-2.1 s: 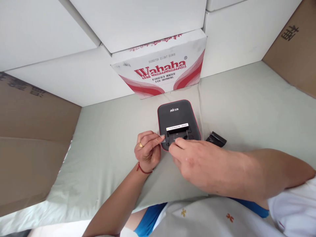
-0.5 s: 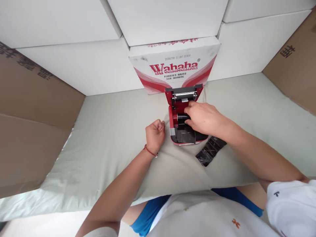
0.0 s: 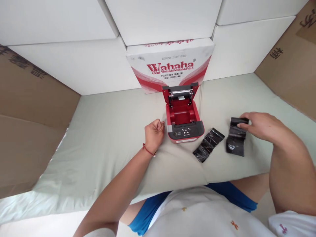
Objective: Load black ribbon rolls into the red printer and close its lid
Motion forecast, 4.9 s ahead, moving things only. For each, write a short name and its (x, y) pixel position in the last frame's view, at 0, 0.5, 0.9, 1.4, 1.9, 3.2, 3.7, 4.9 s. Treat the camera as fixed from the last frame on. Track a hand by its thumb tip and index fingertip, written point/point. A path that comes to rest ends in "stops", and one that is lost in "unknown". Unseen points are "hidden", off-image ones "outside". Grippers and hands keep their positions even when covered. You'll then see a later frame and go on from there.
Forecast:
black ribbon roll: (209, 144) (214, 145) (189, 120) (181, 116) (184, 116) hidden (185, 118) (214, 134)
left hand: (164, 122)/(155, 130) (165, 124)/(158, 131) (165, 131)/(165, 125) (182, 143)/(190, 137) (179, 142)/(187, 138) (169, 127)/(161, 108) (172, 127)/(159, 101) (171, 127)/(167, 105)
right hand: (237, 122)/(238, 122) (218, 138)/(212, 134) (190, 115)/(183, 110) (181, 111)/(177, 109) (188, 98)/(183, 90) (200, 146)/(194, 149) (201, 147)/(196, 150) (218, 125)/(213, 121)

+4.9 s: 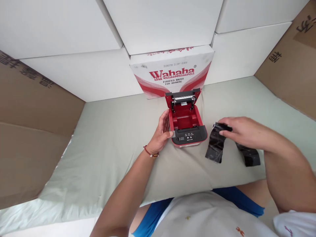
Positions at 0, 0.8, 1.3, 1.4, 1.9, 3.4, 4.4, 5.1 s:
black ribbon roll: (249, 154) (240, 138) (193, 126) (191, 127) (187, 123) (188, 130) hidden (185, 121)
black ribbon roll: (217, 138) (217, 151) stops
left hand: (174, 132)/(170, 110) (174, 132)/(170, 110) (174, 132)/(171, 109) (174, 132)/(171, 109) (175, 132)/(171, 109) (182, 145)/(193, 140) (173, 131)/(163, 113) (173, 131)/(166, 112)
right hand: (221, 129)/(216, 125) (244, 130)/(239, 124) (195, 119)/(190, 112) (192, 119)/(187, 115) (189, 120)/(185, 116) (201, 121)/(200, 130) (197, 157)/(197, 157) (190, 117)/(190, 120)

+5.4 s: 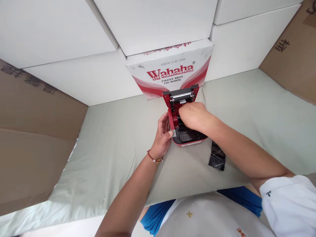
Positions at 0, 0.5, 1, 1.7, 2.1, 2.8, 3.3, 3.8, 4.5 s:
black ribbon roll: (184, 124) (230, 128) (240, 134) stops
black ribbon roll: (217, 156) (217, 156) (216, 148) (183, 119) (182, 120) (184, 124) (188, 135) (186, 129) (185, 123)
left hand: (172, 132)/(169, 113) (172, 132)/(169, 113) (172, 131)/(169, 114) (173, 132)/(169, 117) (186, 146)/(189, 134) (190, 145)/(202, 139) (188, 146)/(198, 140) (171, 134)/(167, 121) (175, 132)/(161, 110)
right hand: (181, 117)/(182, 117) (237, 118)/(235, 118) (221, 137)/(217, 134) (188, 116)/(183, 112) (187, 114)/(183, 112) (188, 102)/(182, 99) (204, 128)/(187, 123) (199, 143)/(185, 138) (202, 145)/(188, 144)

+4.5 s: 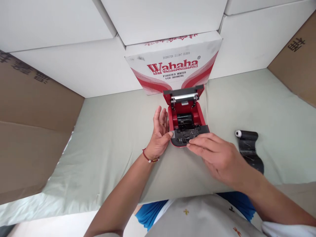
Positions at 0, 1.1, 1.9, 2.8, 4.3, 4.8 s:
black ribbon roll: (248, 145) (248, 145) (250, 148) (217, 145) (182, 124) (185, 131)
black ribbon roll: (185, 122) (197, 125) (204, 157) stops
left hand: (174, 132)/(161, 107) (173, 133)/(169, 111) (172, 132)/(168, 112) (172, 132)/(169, 113) (186, 148)/(191, 142) (185, 147)/(190, 146)
right hand: (202, 148)/(187, 146) (206, 121)/(200, 109) (245, 136)/(238, 131) (220, 135)/(214, 130) (198, 93)/(194, 93) (195, 112)/(188, 107)

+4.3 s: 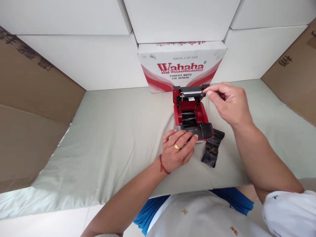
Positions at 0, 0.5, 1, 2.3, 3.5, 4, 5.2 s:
black ribbon roll: (189, 120) (191, 127) (191, 131) (193, 119) (188, 120) (188, 118) (236, 141)
left hand: (191, 143)/(197, 137) (189, 142)/(196, 141) (190, 142)/(196, 140) (180, 127)/(171, 106) (179, 130)/(174, 113) stops
right hand: (206, 93)/(201, 93) (203, 109)/(195, 105) (201, 128)/(194, 121) (193, 146)/(183, 142) (194, 115)/(194, 115) (195, 116)/(195, 113) (236, 130)/(237, 128)

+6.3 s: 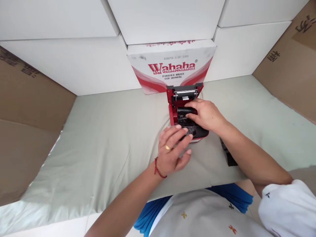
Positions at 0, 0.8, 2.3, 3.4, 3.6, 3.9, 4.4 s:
black ribbon roll: (186, 116) (185, 120) (187, 130) (184, 120) (184, 119) (184, 119) (222, 131)
left hand: (188, 150)/(193, 136) (190, 146)/(198, 137) (172, 127)/(164, 108) (175, 128)/(169, 109) stops
right hand: (188, 114)/(183, 108) (198, 86)/(190, 81) (190, 144)/(183, 138) (191, 115)/(189, 117) (190, 114)/(188, 115) (189, 116)/(185, 115) (222, 125)/(217, 120)

